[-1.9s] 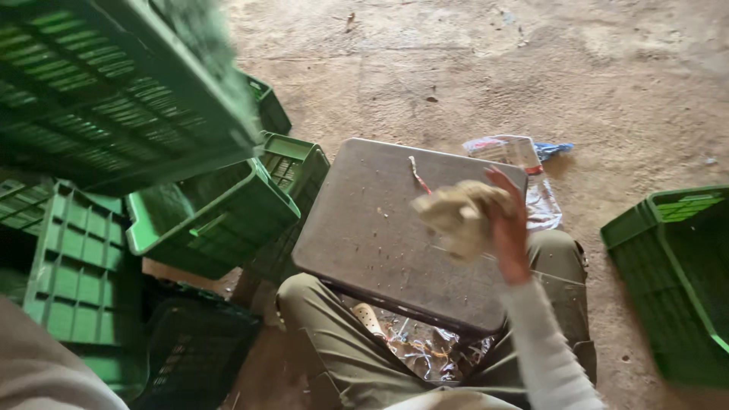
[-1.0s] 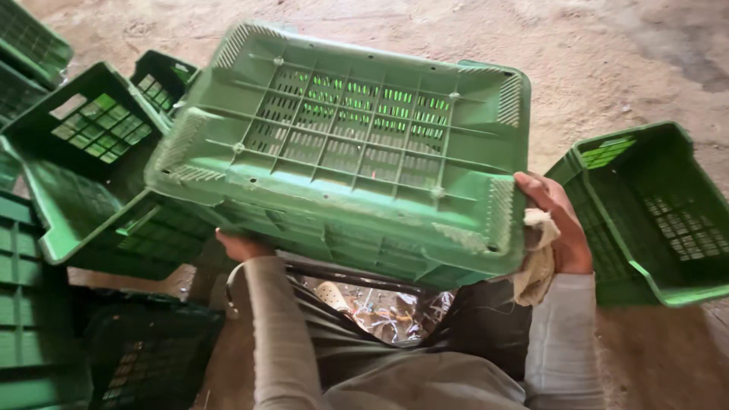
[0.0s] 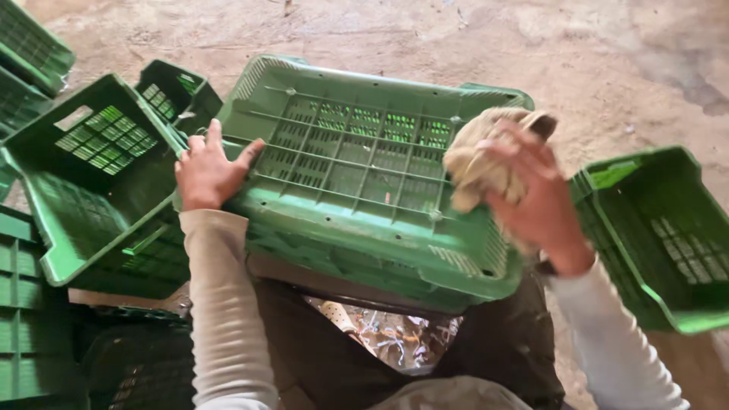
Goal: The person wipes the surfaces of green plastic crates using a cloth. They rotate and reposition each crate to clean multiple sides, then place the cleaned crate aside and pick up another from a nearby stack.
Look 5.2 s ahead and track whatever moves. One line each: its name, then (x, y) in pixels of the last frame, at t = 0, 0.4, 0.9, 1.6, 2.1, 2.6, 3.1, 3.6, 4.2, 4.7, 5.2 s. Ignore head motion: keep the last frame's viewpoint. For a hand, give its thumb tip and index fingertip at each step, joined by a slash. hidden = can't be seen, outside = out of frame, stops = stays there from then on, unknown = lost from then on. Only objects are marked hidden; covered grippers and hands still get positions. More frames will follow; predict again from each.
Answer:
green plastic crate: (364, 171) (369, 181) (358, 184) (349, 175) (355, 176) (355, 175) (350, 178) (355, 179) (350, 173) (357, 177) (360, 180)
beige cloth: (490, 157) (492, 87) (486, 234) (396, 69) (396, 203) (398, 118) (367, 113) (392, 248) (347, 64) (298, 190) (350, 120)
left hand: (261, 148)/(213, 122) (242, 154)/(209, 143) (219, 164)/(189, 169) (236, 169)/(199, 167) (223, 175)/(198, 169) (225, 177)/(209, 166) (218, 178)/(208, 171) (205, 178)/(204, 181) (219, 172)/(188, 173) (208, 181)/(195, 180) (221, 182)/(197, 181)
right hand: (487, 192)/(487, 153) (489, 109)/(491, 75) (490, 260)/(487, 241) (389, 76)/(385, 47) (406, 224)/(373, 212) (407, 118)/(392, 86) (377, 119)/(355, 107) (399, 263)/(370, 255) (338, 72)/(338, 53) (328, 206)/(310, 224) (365, 130)/(344, 119)

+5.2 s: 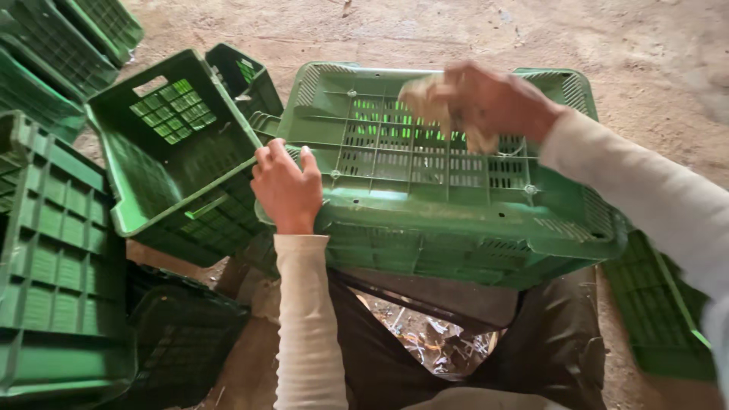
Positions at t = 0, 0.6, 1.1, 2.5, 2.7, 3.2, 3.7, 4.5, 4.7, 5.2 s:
green plastic crate: (439, 165) (437, 165) (437, 165) (423, 168) (425, 166) (425, 165) (430, 164) (443, 164) (444, 166) (439, 162)
beige cloth: (439, 105) (286, 72) (333, 157) (573, 184) (559, 161) (550, 200) (584, 85) (263, 104) (270, 144) (481, 215)
left hand: (305, 150)/(282, 146) (268, 140)/(259, 127) (278, 131)/(286, 134) (397, 163)/(388, 135) (398, 162)/(387, 134) (397, 160)/(386, 136) (397, 161)/(381, 138) (282, 150)/(274, 130) (250, 201)/(240, 176) (277, 160)/(275, 148)
right hand: (451, 117)/(434, 103) (299, 92)/(280, 76) (357, 184)/(324, 189) (572, 210)/(543, 189) (543, 176)/(520, 157) (555, 225)/(524, 227) (595, 90)/(600, 73) (270, 131)/(255, 121) (270, 182)/(229, 166) (474, 237)/(435, 229)

